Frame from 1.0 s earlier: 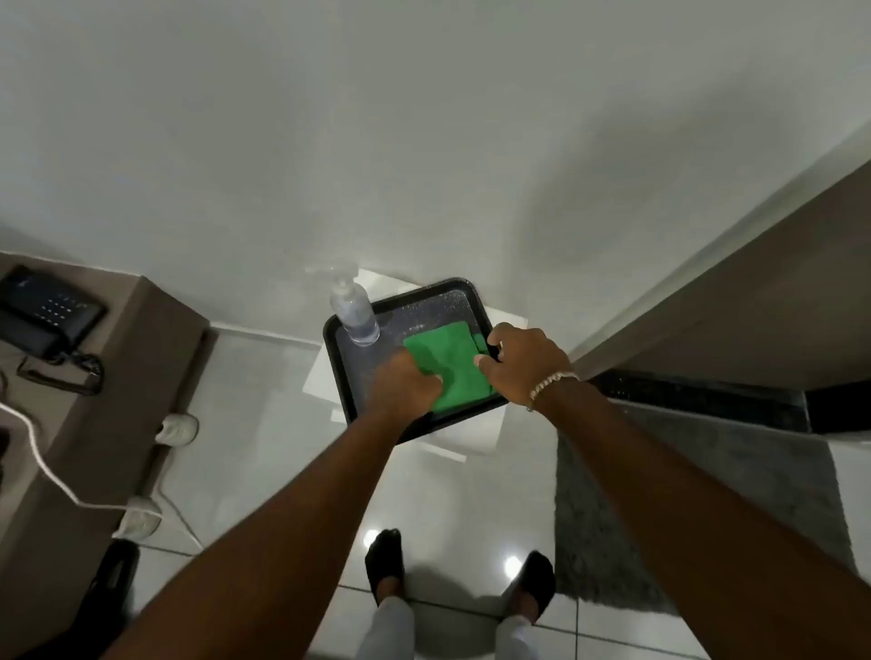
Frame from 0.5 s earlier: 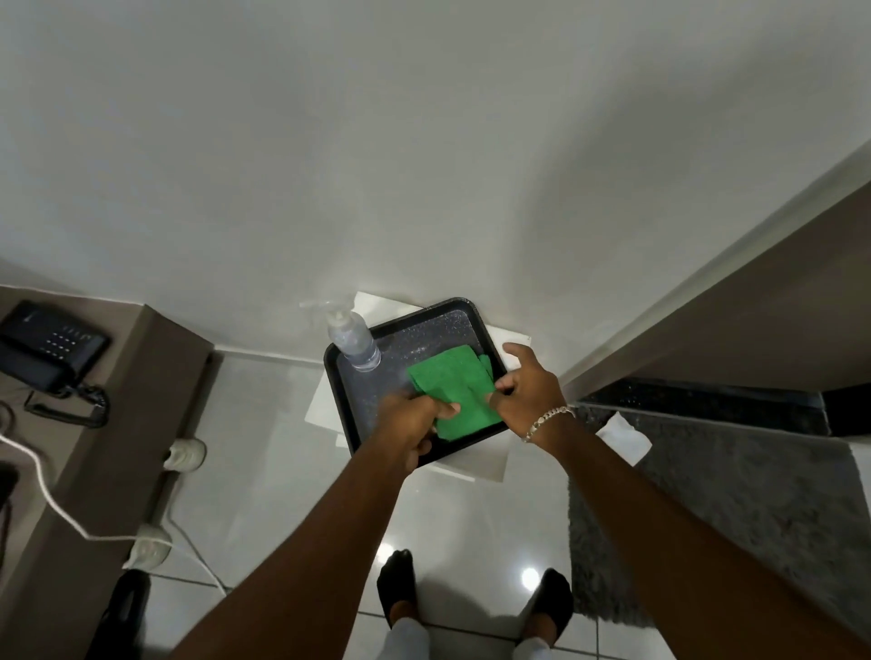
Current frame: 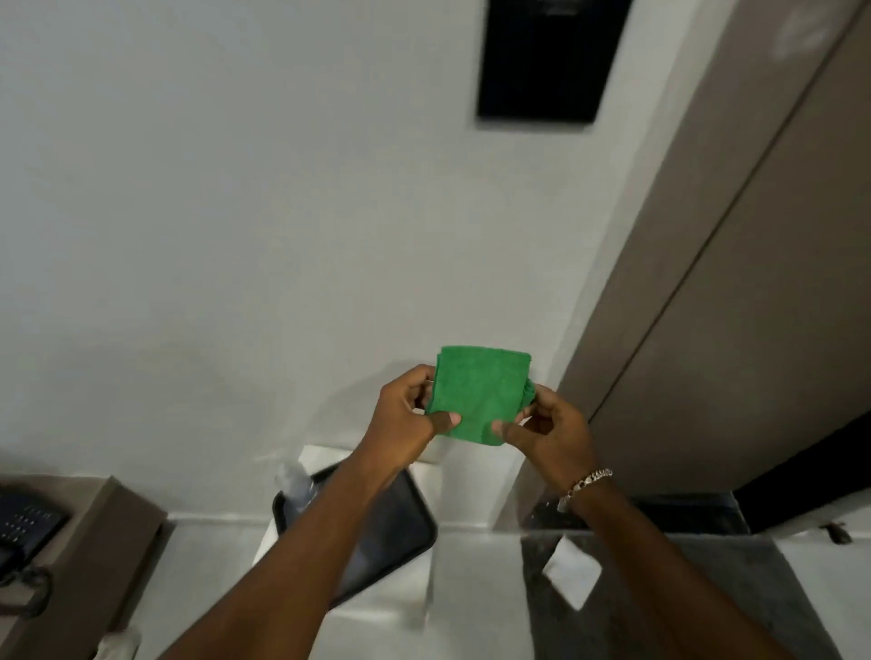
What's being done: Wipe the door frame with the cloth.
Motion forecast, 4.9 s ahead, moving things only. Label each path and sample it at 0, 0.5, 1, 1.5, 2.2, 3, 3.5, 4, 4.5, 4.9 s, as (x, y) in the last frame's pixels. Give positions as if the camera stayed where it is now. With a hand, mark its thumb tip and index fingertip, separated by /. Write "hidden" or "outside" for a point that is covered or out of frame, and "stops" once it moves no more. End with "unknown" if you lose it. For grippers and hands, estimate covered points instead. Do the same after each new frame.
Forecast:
folded green cloth: (480, 393) (828, 86) outside (783, 60) outside outside outside outside hidden outside
left hand: (457, 423)/(456, 386) (739, 134)/(777, 44) (743, 45)/outside outside outside outside outside unknown
right hand: (496, 427)/(505, 392) (851, 101)/(867, 89) outside (718, 35)/outside outside (711, 13)/outside outside outside unknown

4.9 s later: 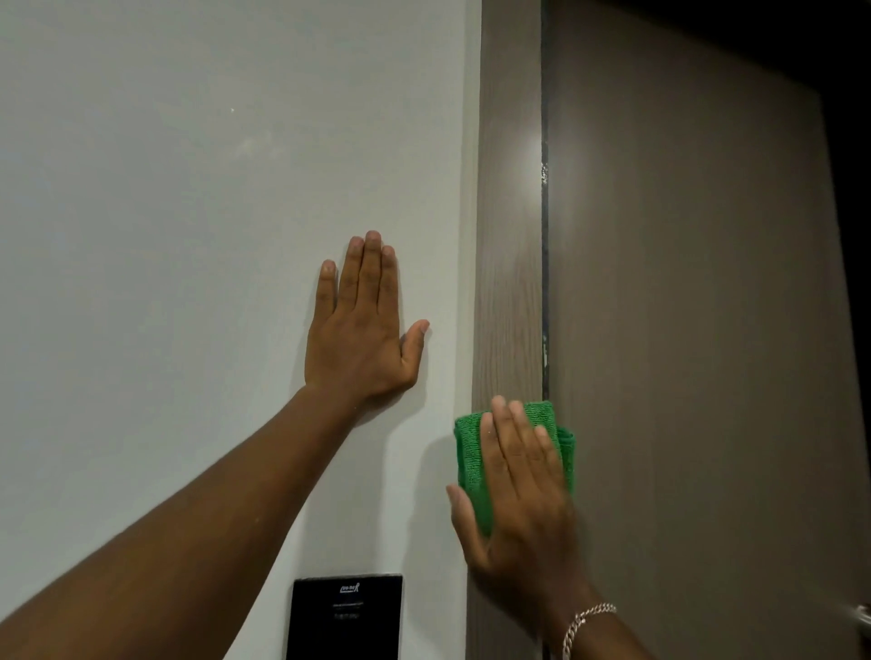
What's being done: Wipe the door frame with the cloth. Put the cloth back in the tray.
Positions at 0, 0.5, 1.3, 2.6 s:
folded green cloth: (514, 463) (520, 228) (518, 465) outside
left hand: (418, 320)/(380, 247) (424, 322)/(381, 251) (451, 527)/(456, 457) outside
right hand: (456, 468)/(490, 400) (472, 223)/(508, 177) (447, 541)/(498, 459) outside

